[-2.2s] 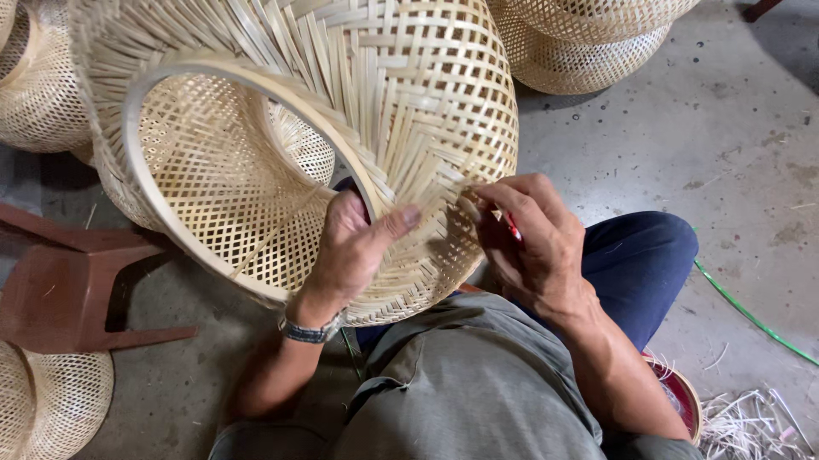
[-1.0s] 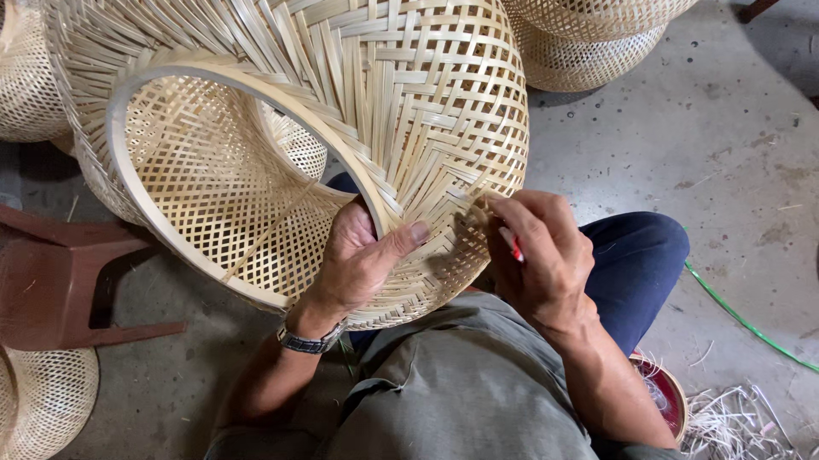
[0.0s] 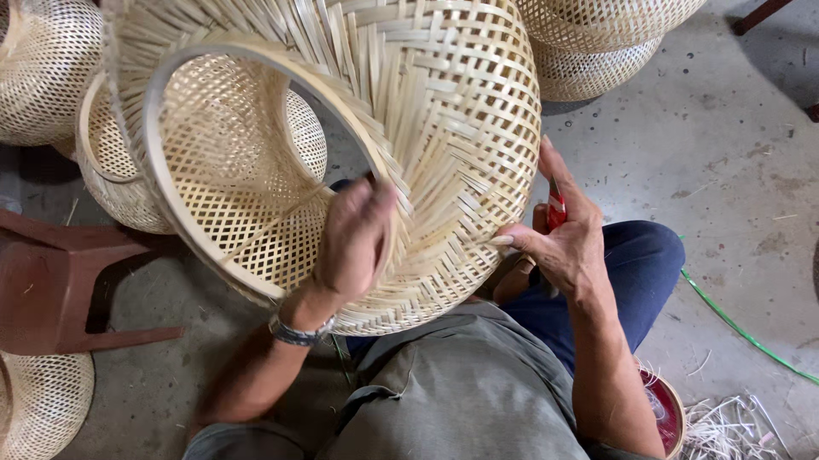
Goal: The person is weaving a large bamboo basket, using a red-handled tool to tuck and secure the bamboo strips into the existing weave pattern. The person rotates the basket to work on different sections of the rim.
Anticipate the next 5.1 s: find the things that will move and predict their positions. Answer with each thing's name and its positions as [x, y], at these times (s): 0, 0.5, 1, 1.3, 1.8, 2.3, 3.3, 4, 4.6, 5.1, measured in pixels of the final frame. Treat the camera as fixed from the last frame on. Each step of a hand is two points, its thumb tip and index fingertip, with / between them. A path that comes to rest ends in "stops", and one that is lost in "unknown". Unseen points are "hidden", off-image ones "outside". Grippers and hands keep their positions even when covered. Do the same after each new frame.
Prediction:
large woven bamboo basket: [322, 143] [334, 112] [319, 117] [321, 119] [312, 125] [316, 123] [307, 121] [310, 122] [322, 127] [307, 129]
knife with red band and wooden handle: [555, 227] [536, 215] [529, 250] [522, 251] [534, 229] [535, 229] [502, 245] [509, 240] [503, 262] [538, 244]
left hand: [394, 190]/[409, 197] [400, 131]/[383, 110] [420, 159]/[401, 116] [425, 166]/[408, 124] [428, 173]/[407, 126] [431, 175]/[413, 134] [428, 162]/[408, 117] [411, 152]/[402, 118] [368, 126]/[400, 128] [362, 112]/[398, 106]
right hand: [495, 240]/[546, 138] [479, 211]/[542, 126] [484, 212]/[500, 185] [465, 217]/[482, 189] [495, 212]/[488, 172] [496, 221]/[492, 173] [476, 214]/[475, 171] [476, 213]/[472, 164] [418, 257]/[422, 188] [447, 225]/[453, 160]

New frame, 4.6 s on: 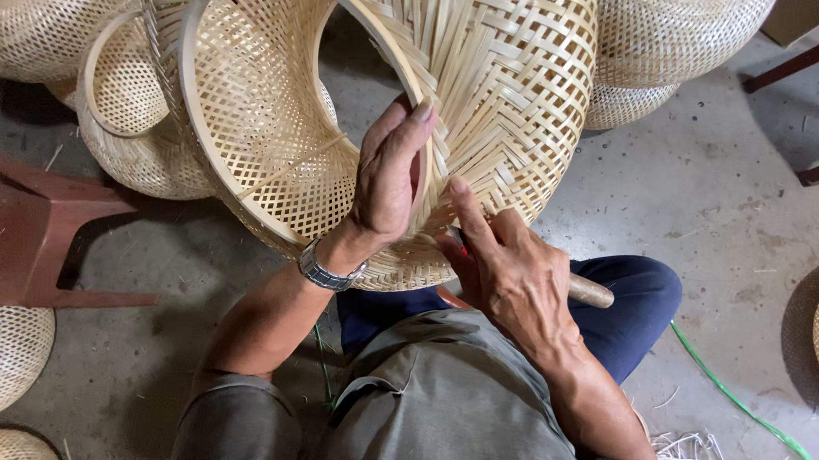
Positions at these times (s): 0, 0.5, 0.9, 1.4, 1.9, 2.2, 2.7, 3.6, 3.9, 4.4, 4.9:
large woven bamboo basket: [371, 105] [352, 105] [350, 107] [350, 105] [348, 97] [359, 91] [376, 88] [380, 90] [365, 91] [359, 89] [353, 91]
knife with red band and wooden handle: [529, 266] [572, 250] [571, 244] [567, 249] [596, 247] [558, 242] [558, 242] [573, 247] [563, 262] [580, 255] [587, 258]
left hand: [421, 111]/[447, 119] [413, 96]/[446, 97] [417, 99]/[448, 111] [417, 102]/[448, 115] [404, 99]/[433, 102] [410, 108]/[427, 117] [464, 166]/[442, 105] [470, 169]/[430, 76] [470, 167]/[432, 85] [479, 172]/[432, 90] [479, 179]/[439, 102]
right hand: [439, 252]/[459, 182] [478, 222]/[500, 157] [459, 217]/[469, 144] [460, 217]/[445, 160] [617, 157]/[628, 124] [544, 186]/[551, 151] [527, 210]/[547, 163] [534, 210]/[561, 172] [526, 233]/[546, 172] [526, 215]/[545, 187] [525, 213]/[538, 203]

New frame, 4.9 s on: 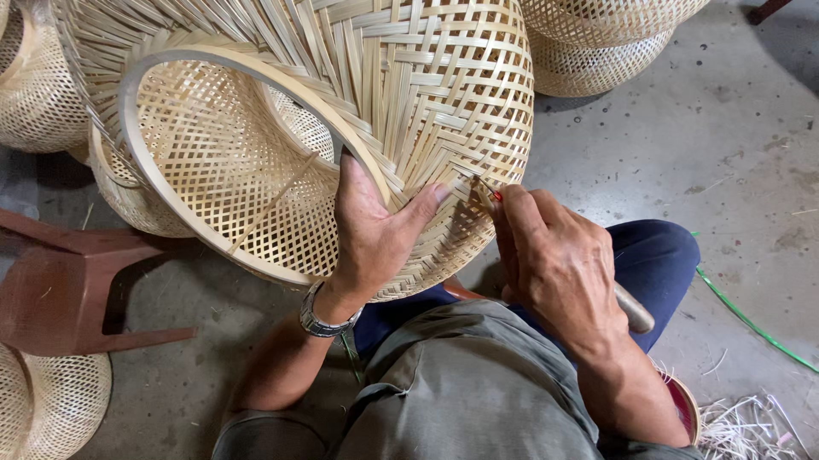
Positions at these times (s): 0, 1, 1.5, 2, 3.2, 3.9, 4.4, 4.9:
large woven bamboo basket: [299, 125] [302, 123] [297, 121] [296, 124] [301, 122] [301, 120] [309, 121] [346, 119]
knife with red band and wooden handle: [563, 253] [566, 255] [543, 241] [540, 218] [518, 228] [534, 217] [570, 193] [558, 195]
left hand: [442, 188]/[388, 120] [439, 186]/[387, 111] [437, 184]/[388, 114] [439, 189]/[393, 121] [436, 193]/[390, 119] [442, 198]/[402, 140] [430, 201]/[394, 132] [367, 86]/[360, 90]
right hand: [494, 215]/[506, 203] [502, 218]/[507, 206] [493, 209]/[510, 183] [492, 203]/[482, 167] [476, 194]/[484, 174] [484, 200]/[484, 160] [524, 163]/[568, 91] [503, 167]/[543, 91]

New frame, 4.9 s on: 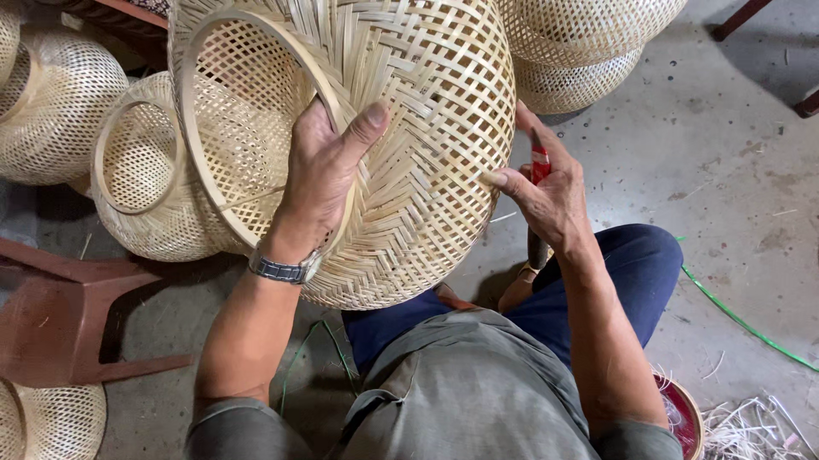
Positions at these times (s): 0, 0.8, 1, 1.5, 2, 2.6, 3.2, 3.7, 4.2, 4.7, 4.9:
large woven bamboo basket: [340, 133] [309, 132] [311, 133] [311, 113] [304, 119] [309, 119] [312, 123] [324, 125] [313, 125] stops
knife with red band and wooden handle: [539, 198] [523, 221] [554, 197] [562, 214] [513, 224] [525, 217] [558, 215] [555, 210] [502, 234] [520, 224] [524, 203]
left hand: [359, 101]/[352, 106] [361, 142]/[376, 139] [375, 151]/[382, 157] [403, 139]/[389, 125] [408, 167]/[398, 140] [410, 174]/[403, 142] [419, 171]/[396, 135] [393, 149]/[383, 112] [404, 145]/[392, 108] [404, 151]/[395, 119] [405, 158]/[393, 117]
right hand: [486, 173]/[520, 104] [476, 194]/[493, 161] [501, 193]/[555, 100] [506, 186]/[531, 143] [478, 188]/[478, 163] [481, 196]/[481, 165] [514, 173]/[530, 154] [522, 170]/[537, 134] [470, 203]/[471, 179] [475, 190]/[480, 166] [490, 171]/[492, 149]

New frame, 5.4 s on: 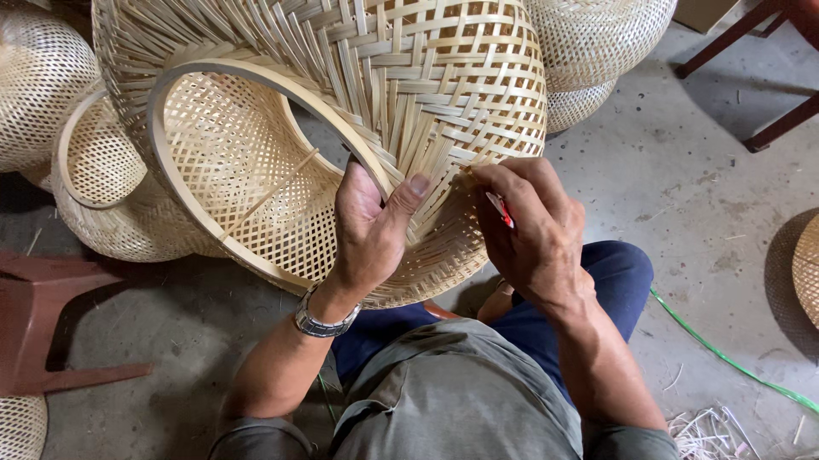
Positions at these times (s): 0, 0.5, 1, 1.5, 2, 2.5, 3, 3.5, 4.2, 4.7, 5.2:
large woven bamboo basket: [320, 130] [319, 131] [320, 132] [325, 133] [327, 134] [332, 134] [337, 134] [385, 129] [286, 123] stops
knife with red band and wooden handle: [512, 222] [511, 217] [518, 211] [548, 211] [529, 225] [513, 222] [603, 203] [572, 220] [547, 211] [506, 211] [503, 206]
left hand: [421, 182]/[409, 141] [422, 185]/[411, 142] [423, 187]/[408, 144] [425, 191]/[416, 147] [429, 202]/[419, 153] [432, 207]/[425, 162] [425, 202]/[414, 193] [386, 82]/[402, 91] [392, 103]/[376, 121] [394, 112]/[376, 90] [396, 117]/[373, 123]
right hand: [479, 192]/[483, 169] [477, 189]/[478, 167] [481, 182]/[488, 162] [492, 196]/[492, 164] [494, 195]/[499, 166] [479, 199]/[479, 167] [535, 182]/[583, 130] [528, 192]/[566, 117] [498, 189]/[515, 159] [458, 201]/[469, 155] [454, 201]/[464, 160]

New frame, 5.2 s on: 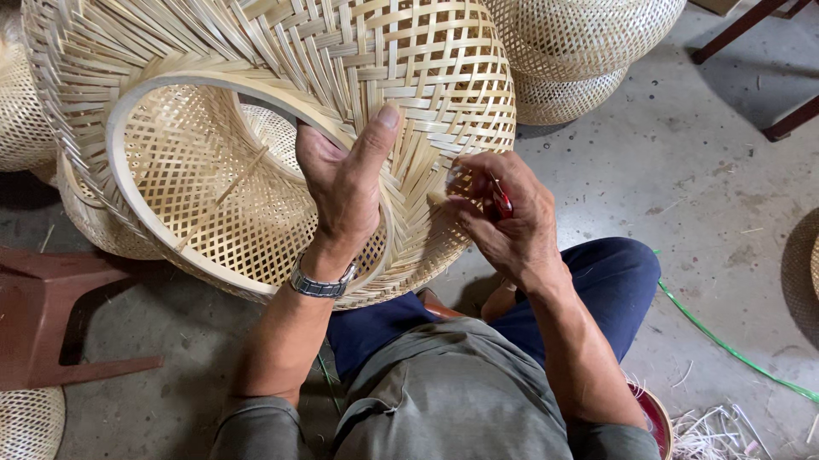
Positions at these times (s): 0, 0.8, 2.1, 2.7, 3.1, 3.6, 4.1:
large woven bamboo basket: [271, 128] [273, 127] [246, 131] stops
knife with red band and wooden handle: [504, 207] [508, 226] [533, 272] [515, 280] [501, 236] [487, 230] [486, 220]
left hand: [390, 118]/[368, 125] [379, 103]/[350, 126] [342, 105]/[356, 101] [275, 62]/[289, 34] [273, 58]/[287, 28] [277, 73]/[294, 54] [327, 100]/[341, 86]
right hand: [453, 202]/[463, 160] [453, 210]/[478, 158] [562, 212]/[522, 214] [525, 225]/[501, 214] [474, 218]/[486, 183] [461, 215]/[455, 187] [460, 174]/[454, 181]

